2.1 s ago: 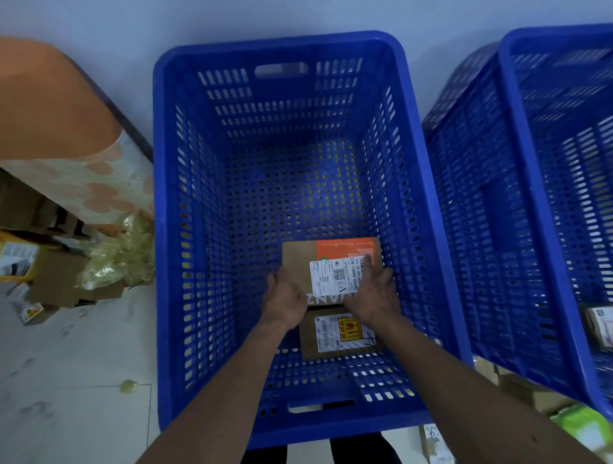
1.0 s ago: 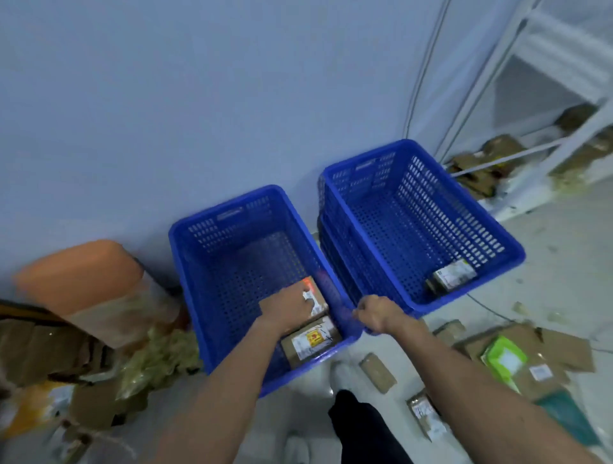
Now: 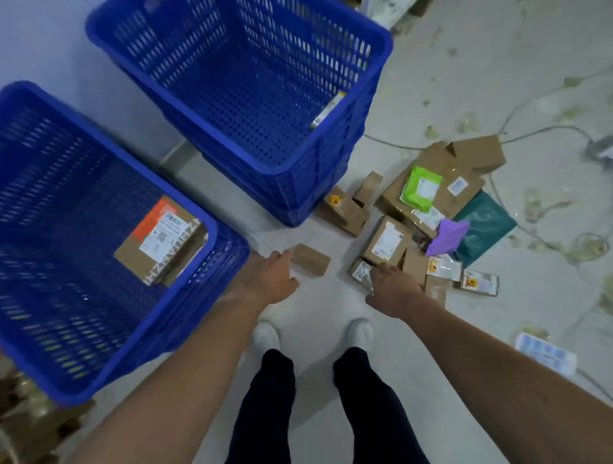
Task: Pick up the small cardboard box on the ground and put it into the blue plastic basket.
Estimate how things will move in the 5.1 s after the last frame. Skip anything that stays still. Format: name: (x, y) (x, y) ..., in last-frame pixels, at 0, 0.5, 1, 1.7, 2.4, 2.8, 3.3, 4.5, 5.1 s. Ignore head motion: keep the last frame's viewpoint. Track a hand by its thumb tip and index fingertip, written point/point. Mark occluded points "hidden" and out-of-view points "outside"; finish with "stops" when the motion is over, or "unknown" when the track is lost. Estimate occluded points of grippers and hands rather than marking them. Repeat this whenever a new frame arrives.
small plain brown cardboard box: (310, 259) (310, 259) (313, 263) (335, 256) (330, 128) (267, 43) (264, 74) (297, 176) (287, 134)
left hand: (297, 279)/(290, 257) (297, 273)/(302, 256) (301, 270)/(310, 249) (322, 273)/(317, 244) (315, 183)/(287, 111) (262, 90)/(235, 29) (265, 103)/(242, 73) (289, 187)/(275, 179) (278, 121)/(259, 113)
right hand: (367, 293)/(373, 274) (324, 281)/(332, 267) (317, 277)/(323, 255) (354, 272)/(347, 235) (364, 171)/(347, 93) (299, 79)/(281, 11) (290, 87)/(272, 52) (303, 170)/(288, 166) (305, 122)/(301, 116)

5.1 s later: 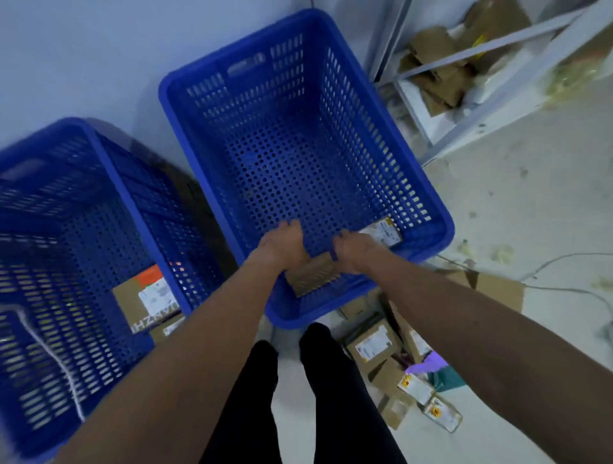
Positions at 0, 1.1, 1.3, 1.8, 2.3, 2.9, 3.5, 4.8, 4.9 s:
small cardboard box marked 3-4: (343, 368) (343, 368) (343, 368) (343, 368) (341, 368) (338, 372) (373, 444) (337, 433) (320, 396)
left hand: (310, 259)/(295, 235) outside/(303, 461) outside (333, 457)/(338, 422) (329, 382)/(337, 364) (325, 381)/(339, 362) outside/(373, 433) outside/(302, 452) outside/(274, 412)
right hand: (338, 259)/(338, 244) outside outside outside (345, 394)/(353, 378) (341, 396)/(352, 375) outside/(402, 453) outside outside/(354, 434)

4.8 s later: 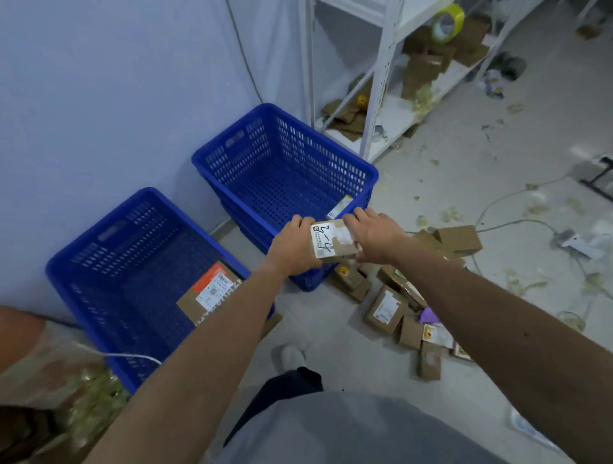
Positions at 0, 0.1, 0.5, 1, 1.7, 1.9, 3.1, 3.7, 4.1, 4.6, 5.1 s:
small cardboard box marked 3-4: (333, 239) (317, 226) (291, 199) (294, 202) (296, 233) (296, 227) hidden hidden hidden hidden hidden
small brown box with clear tape: (430, 362) (430, 362) (430, 362) (430, 362) (430, 362) (430, 362) (430, 362) (430, 362) (429, 361) (454, 358) (487, 309)
left hand: (324, 262)/(313, 224) (307, 249)/(296, 215) (284, 219)/(270, 189) (291, 215)/(276, 200) (285, 242)/(279, 234) (292, 238)/(282, 230) (402, 312)/(400, 292) (429, 357)/(442, 354) (424, 355)/(442, 354) (443, 361)/(452, 347) (479, 329)/(474, 293)
right hand: (351, 260)/(348, 221) (334, 245)/(331, 209) (307, 211)/(295, 175) (307, 202)/(292, 185) (307, 227)/(294, 218) (307, 223)/(300, 214) (458, 353)/(472, 344) (435, 374)/(449, 370) (419, 366)/(440, 364) (461, 375)/(469, 355) (500, 332)/(501, 295)

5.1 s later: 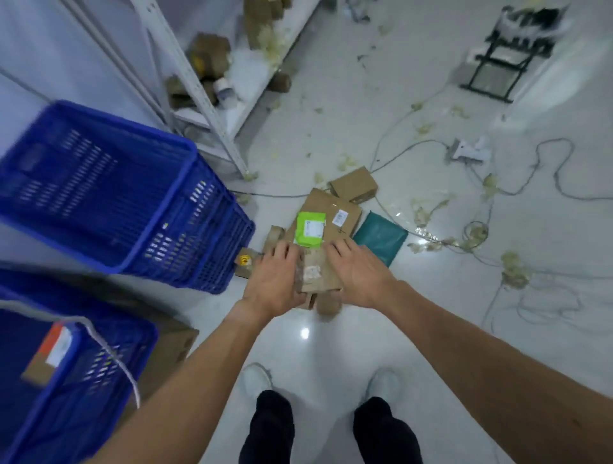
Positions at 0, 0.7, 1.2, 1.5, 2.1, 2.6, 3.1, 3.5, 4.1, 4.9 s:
small brown box with clear tape: (317, 269) outside outside (46, 189) (135, 234) stops
left hand: (311, 297)/(299, 255) outside outside (40, 206)/(20, 196) (128, 246)/(116, 239) (125, 253)/(115, 249) (81, 229)/(68, 227) (12, 230)/outside (171, 311)/(164, 276) (395, 309)/(384, 285)
right hand: (333, 291)/(325, 247) outside outside (52, 194)/(35, 171) (144, 229)/(126, 220) (144, 237)/(127, 226) (112, 208)/(109, 200) (82, 201)/(89, 181) (266, 303)/(283, 266) (443, 318)/(443, 290)

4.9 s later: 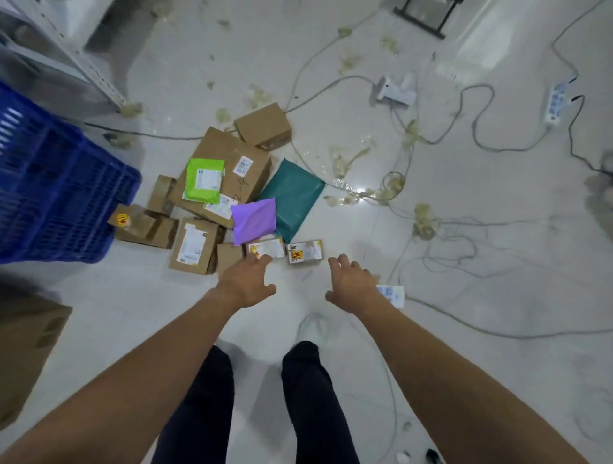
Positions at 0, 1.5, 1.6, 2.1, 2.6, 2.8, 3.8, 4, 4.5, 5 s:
small box with scribbled yellow sticker: (305, 252) (299, 243) (289, 242) (41, 301) outside outside outside outside outside outside
left hand: (276, 285)/(270, 256) (287, 261)/(282, 229) (276, 265)/(268, 229) outside outside outside outside outside outside outside
right hand: (329, 292)/(334, 261) (321, 257)/(317, 223) (316, 257)/(308, 220) (72, 329)/(29, 258) outside outside outside outside outside outside

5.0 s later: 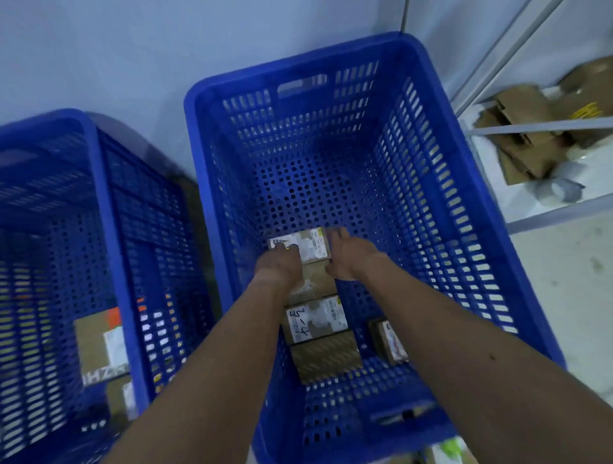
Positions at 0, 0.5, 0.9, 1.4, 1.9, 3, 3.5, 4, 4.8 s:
left hand: (289, 263)/(288, 244) (295, 423)/(296, 346) outside unknown
right hand: (329, 262)/(331, 223) (375, 444)/(407, 375) outside unknown

